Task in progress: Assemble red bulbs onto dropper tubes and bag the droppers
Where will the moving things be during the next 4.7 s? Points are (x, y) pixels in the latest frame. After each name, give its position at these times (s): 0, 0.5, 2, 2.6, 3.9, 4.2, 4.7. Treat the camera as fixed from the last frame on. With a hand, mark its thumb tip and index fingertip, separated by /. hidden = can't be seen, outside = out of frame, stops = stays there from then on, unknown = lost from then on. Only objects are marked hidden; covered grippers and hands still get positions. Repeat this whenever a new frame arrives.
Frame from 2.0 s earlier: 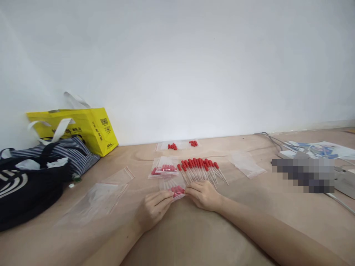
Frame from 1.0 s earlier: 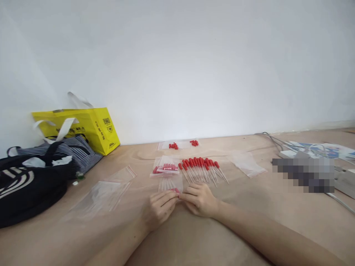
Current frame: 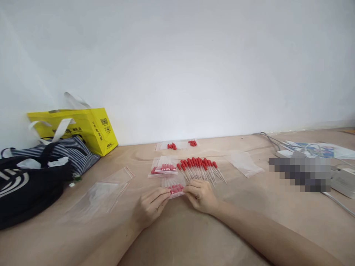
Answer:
clear zip bag of droppers: (173, 185) (173, 185) (174, 188) (169, 207) (166, 164) stops
clear zip bag: (246, 164) (246, 164) (246, 164) (246, 164) (245, 162) (244, 163) (177, 218)
left hand: (168, 197)/(173, 196) (170, 197)/(176, 196) (166, 193)/(166, 190) (170, 208)/(170, 195) (164, 195)/(167, 192) (165, 195)/(167, 193) (159, 187)/(163, 179)
right hand: (186, 192)/(183, 194) (182, 195)/(179, 197) (190, 193)/(192, 198) (192, 207)/(190, 206) (233, 163)/(238, 165) (234, 162)/(236, 166) (188, 221)/(190, 221)

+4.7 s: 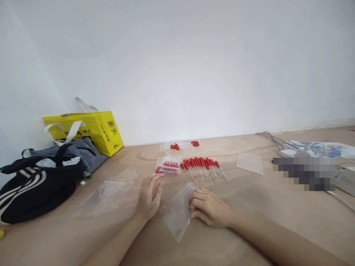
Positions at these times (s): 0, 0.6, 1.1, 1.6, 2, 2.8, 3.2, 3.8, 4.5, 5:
clear zip bag: (180, 211) (185, 210) (185, 210) (187, 199) (182, 200) (184, 200) (185, 201) stops
dropper with red bulb: (221, 171) (221, 171) (221, 171) (221, 171) (221, 171) (221, 171) (221, 171) (221, 171) (221, 165) (204, 187)
left hand: (163, 184)/(167, 177) (187, 222)/(189, 192) (187, 223)/(189, 195) (183, 213)/(185, 189) (189, 219)/(185, 189) (187, 216)/(184, 186) (188, 218)/(184, 187) (187, 215)/(187, 189) stops
right hand: (191, 217)/(193, 217) (199, 199)/(199, 195) (200, 194)/(199, 197) (199, 186)/(201, 194) (197, 218)/(193, 208) (199, 233)/(182, 194) (196, 219)/(183, 212) (203, 185)/(202, 188) (218, 160)/(221, 154) (206, 182)/(206, 181)

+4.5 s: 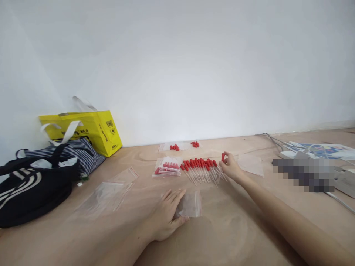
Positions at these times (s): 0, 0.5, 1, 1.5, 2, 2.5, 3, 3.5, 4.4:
clear zip bag: (187, 205) (188, 205) (187, 206) (190, 194) (187, 198) stops
dropper with red bulb: (221, 167) (205, 189) (186, 204) (192, 195) (190, 199) stops
dropper with red bulb: hidden (219, 171) (219, 171) (219, 171) (219, 171) (219, 171) (221, 166) (218, 182) (191, 203)
left hand: (188, 218)/(187, 192) (187, 217)/(187, 191) (187, 216)/(186, 190) (183, 206)/(186, 189) (180, 201)/(185, 192) (180, 205)/(185, 194) unknown
right hand: (218, 162)/(222, 155) (207, 184)/(207, 183) (195, 203)/(192, 196) (201, 191)/(201, 191) (200, 199)/(203, 191) (216, 169)/(218, 167) (216, 165)/(220, 159) (216, 174)/(220, 165) (203, 201)/(203, 206)

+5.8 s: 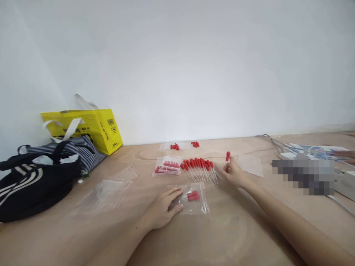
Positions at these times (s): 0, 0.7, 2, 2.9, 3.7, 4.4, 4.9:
dropper with red bulb: (227, 165) (216, 182) (199, 197) (192, 201) hidden hidden hidden
dropper with red bulb: (215, 171) (215, 171) (215, 171) (215, 171) (215, 171) (217, 172) (225, 170)
right hand: (222, 170)/(223, 159) (215, 175)/(217, 174) (203, 197)/(201, 193) (198, 198)/(198, 189) (212, 161)/(211, 164) (214, 160)/(213, 166) (222, 156)/(219, 161)

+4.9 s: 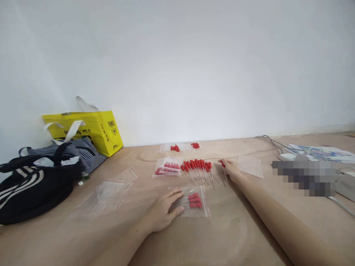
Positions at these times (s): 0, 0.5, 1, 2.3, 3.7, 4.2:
dropper with red bulb: (225, 171) (214, 189) (211, 185) (191, 192) hidden hidden
dropper with red bulb: (213, 173) (213, 173) (213, 173) (213, 173) (218, 176) (216, 183)
right hand: (222, 157)/(219, 162) (223, 176)/(220, 180) (221, 177)/(220, 181) (196, 190)/(196, 181) (221, 163)/(222, 164) (220, 176)/(222, 177)

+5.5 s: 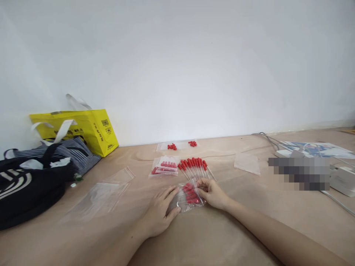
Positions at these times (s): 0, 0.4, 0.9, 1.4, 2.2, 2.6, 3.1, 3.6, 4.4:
clear zip bag: (185, 197) (185, 197) (185, 197) (185, 197) (178, 196) (176, 192) (174, 190) stops
left hand: (178, 208)/(180, 189) (178, 208)/(180, 189) (178, 208)/(180, 189) (177, 210)/(182, 190) (171, 204)/(181, 191) (180, 219)/(184, 198) (168, 203)/(174, 204) (166, 203)/(170, 205) (164, 204)/(170, 202)
right hand: (194, 191)/(197, 191) (195, 190)/(196, 191) (196, 190)/(196, 192) (195, 191)/(196, 197) (196, 200)/(191, 201) (199, 194)/(191, 187) (191, 197)/(186, 192) (189, 189)/(188, 192) (190, 187)/(189, 189)

